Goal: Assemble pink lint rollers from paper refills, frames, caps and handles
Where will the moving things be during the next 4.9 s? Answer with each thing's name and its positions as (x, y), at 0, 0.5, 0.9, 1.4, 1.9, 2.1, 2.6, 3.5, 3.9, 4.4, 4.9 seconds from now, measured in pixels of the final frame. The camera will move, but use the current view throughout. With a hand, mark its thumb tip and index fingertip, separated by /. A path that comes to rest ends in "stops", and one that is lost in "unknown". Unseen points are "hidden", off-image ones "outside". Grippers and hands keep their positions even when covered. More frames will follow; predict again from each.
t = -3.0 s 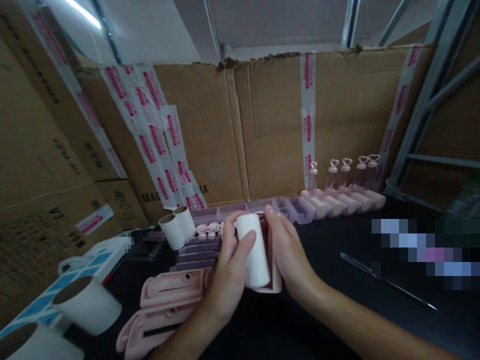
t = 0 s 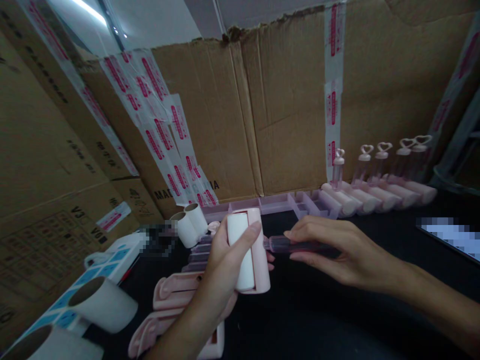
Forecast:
white paper refill roll: (241, 252) (244, 257) (262, 245) (283, 320) (265, 321) (262, 332) (266, 319) (271, 300) (272, 267) (258, 258) (265, 255)
pink roller frame: (259, 252) (263, 261) (278, 247) (268, 309) (244, 322) (243, 342) (246, 326) (252, 304) (258, 248) (244, 245) (246, 247)
translucent purple handle: (299, 245) (300, 251) (319, 229) (253, 245) (247, 249) (260, 251) (269, 260) (238, 242) (234, 229) (217, 224) (213, 224)
pink heart-loop cap: hidden hidden hidden hidden (250, 210) (281, 211) (278, 243) (217, 204) (209, 208) (193, 210) (184, 215)
translucent purple roller cover: (325, 203) (325, 203) (325, 203) (325, 203) (325, 203) (325, 203) (325, 203) (325, 203) (325, 203) (329, 220) (310, 269)
left hand: (262, 223)/(252, 222) (269, 230)/(254, 226) (281, 259)/(260, 214) (276, 260)/(270, 255) (264, 244)/(272, 256) (272, 248)/(280, 265) (287, 260)/(295, 281) (237, 218)/(247, 226) (234, 213)/(236, 220) (221, 210)/(226, 216) (217, 206)/(220, 217)
right hand: (297, 260)/(285, 250) (293, 262)/(300, 261) (292, 247)/(305, 235) (251, 205)/(254, 208) (241, 201)/(253, 207) (263, 189)/(281, 208) (261, 220)/(278, 251) (294, 198)/(301, 207) (325, 224)/(332, 213) (336, 234)/(342, 228) (331, 231)/(323, 204)

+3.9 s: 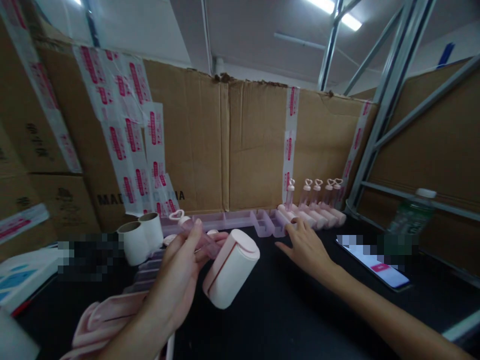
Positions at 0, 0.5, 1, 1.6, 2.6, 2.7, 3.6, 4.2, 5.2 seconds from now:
white paper refill roll: (234, 275) (222, 269) (230, 262) (239, 278) hidden hidden hidden hidden hidden
pink roller frame: (223, 258) (209, 257) (213, 255) (218, 265) (297, 231) (294, 233) (280, 220) (276, 225) (276, 225)
translucent purple handle: (203, 240) (184, 236) (183, 235) (191, 244) (299, 209) (295, 213) (282, 204) (276, 206) (276, 206)
pink heart-loop cap: (180, 219) (160, 221) (151, 225) (156, 225) (301, 187) (296, 193) (283, 189) (277, 192) (277, 192)
translucent purple roller cover: (281, 222) (280, 236) (258, 266) (233, 282) (290, 241) (288, 242) (274, 227) (270, 230) (270, 230)
white paper refill roll: (133, 244) (133, 244) (133, 244) (133, 244) (133, 244) (133, 244) (133, 244) (133, 244) (126, 217)
round pink end plug: (208, 240) (208, 240) (208, 240) (208, 240) (208, 240) (208, 240) (208, 240) (208, 240) (195, 248)
left hand: (205, 225)/(206, 231) (192, 222)/(195, 228) (193, 216)/(192, 228) (202, 223)/(201, 234) (221, 235)/(225, 244) (223, 237)/(226, 243) (221, 236)/(225, 242) (182, 227)/(184, 225) (133, 214)/(120, 208)
right hand: (279, 241)/(285, 232) (286, 249)/(291, 244) (281, 240)/(277, 221) (253, 252)/(251, 235) (300, 236)/(309, 234) (296, 239)/(304, 239) (275, 241)/(280, 248) (276, 242)/(277, 244) (196, 258)/(192, 255)

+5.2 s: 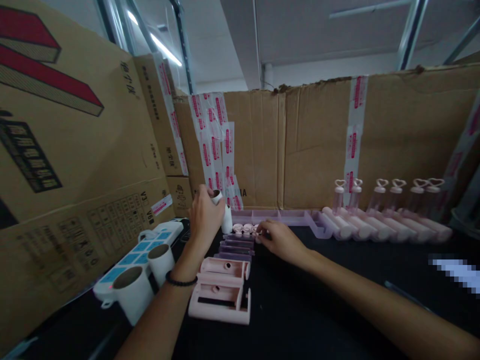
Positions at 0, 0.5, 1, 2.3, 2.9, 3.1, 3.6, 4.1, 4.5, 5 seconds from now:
white paper refill roll: (216, 201) (229, 210) (264, 234) (268, 221) (268, 223) (267, 221) (264, 222) (242, 218) (251, 218) (258, 218)
round pink end plug: hidden (259, 231) hidden hidden hidden hidden hidden (270, 230) (273, 236) (276, 229)
left hand: (221, 199)/(214, 194) (226, 192)/(219, 197) (273, 216)/(263, 211) (278, 225)/(274, 204) (280, 227)/(279, 212) (279, 226)/(275, 211) (276, 225)/(271, 215) (238, 198)/(233, 203) (242, 201)/(234, 208) (255, 207)/(246, 209)
right hand: (261, 238)/(258, 236) (272, 233)/(269, 234) (276, 235)/(272, 231) (275, 210)/(269, 210) (275, 212)/(268, 213) (274, 210)/(265, 214) (270, 215)/(260, 212) (274, 236)/(268, 232) (275, 238)/(278, 239) (277, 234)/(280, 225)

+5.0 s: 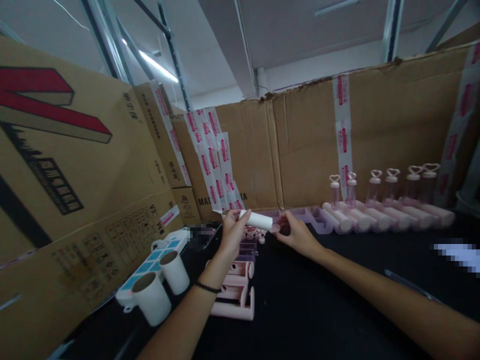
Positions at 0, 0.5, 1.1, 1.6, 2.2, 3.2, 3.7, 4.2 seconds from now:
white paper refill roll: (257, 220) (257, 218) (256, 217) (257, 217) (267, 232) (227, 213) (208, 207) (260, 227)
round pink end plug: (275, 228) (275, 220) (274, 219) (273, 221) (267, 253) (232, 229) (215, 221) (266, 244)
pink roller frame: (231, 304) (231, 304) (231, 304) (231, 304) (231, 304) (218, 314) (231, 330) (310, 244)
left hand: (252, 210)/(245, 213) (250, 208)/(246, 213) (248, 207)/(244, 212) (250, 207)/(249, 209) (267, 214)/(269, 214) (228, 203)/(222, 198) (207, 195)/(204, 191) (256, 211)/(253, 211)
right hand: (277, 233)/(279, 224) (276, 225)/(283, 216) (275, 225)/(281, 214) (273, 227)/(277, 216) (263, 260)/(271, 204) (225, 323)/(221, 307) (249, 346)/(247, 343) (298, 229)/(295, 234)

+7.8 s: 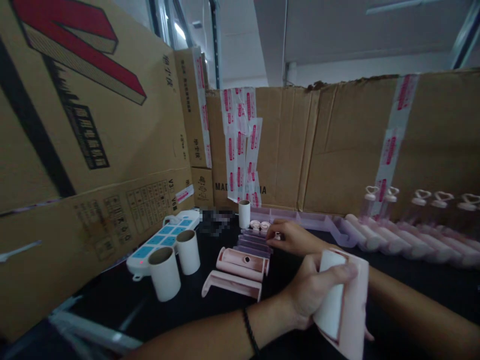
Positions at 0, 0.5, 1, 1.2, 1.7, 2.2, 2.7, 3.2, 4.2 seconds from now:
white paper refill roll: (331, 294) (322, 284) (308, 258) (303, 246) (306, 245) (309, 252) (306, 252) (308, 253) (313, 253)
pink roller frame: (355, 305) (345, 292) (327, 258) (320, 244) (323, 247) (327, 253) (323, 254) (325, 255) (330, 254)
translucent purple handle: (252, 252) (249, 253) (348, 225) (368, 239) (363, 245) (370, 254) (369, 257) (375, 258) (375, 257)
left hand: (356, 270)/(351, 277) (339, 260)/(344, 272) (314, 227)/(311, 233) (311, 217)/(306, 225) (321, 218)/(310, 224) (321, 225)/(318, 232) (314, 225)/(324, 241) (322, 226)/(320, 235) (333, 227)/(325, 236)
right hand: (267, 242)/(270, 243) (252, 252)/(258, 247) (340, 225)/(338, 221) (367, 240)/(366, 231) (361, 248)/(363, 244) (361, 266)/(360, 250) (363, 273)/(362, 255) (359, 264)/(363, 255) (356, 258)/(358, 258)

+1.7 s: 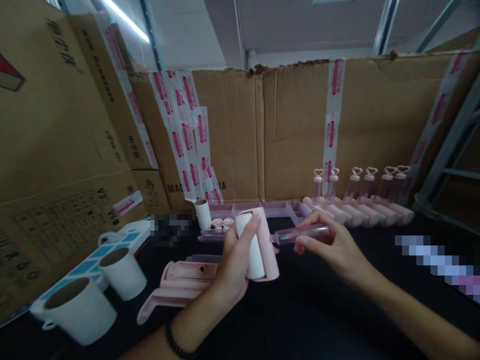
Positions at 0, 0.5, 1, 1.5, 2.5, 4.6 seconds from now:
pink roller frame: (267, 244) (270, 251) (268, 251) (267, 253) (270, 252) (250, 327)
translucent purple handle: (301, 235) (309, 243) (309, 245) (314, 245) (310, 246) (261, 243)
left hand: (261, 215)/(257, 221) (261, 222)/(264, 228) (257, 223)/(271, 237) (262, 224)/(266, 231) (270, 223)/(269, 231) (274, 237)/(278, 250)
right hand: (299, 239)/(303, 233) (301, 256)/(302, 239) (305, 261)/(302, 244) (300, 254)/(306, 243) (294, 250)/(299, 249) (247, 209)/(260, 221)

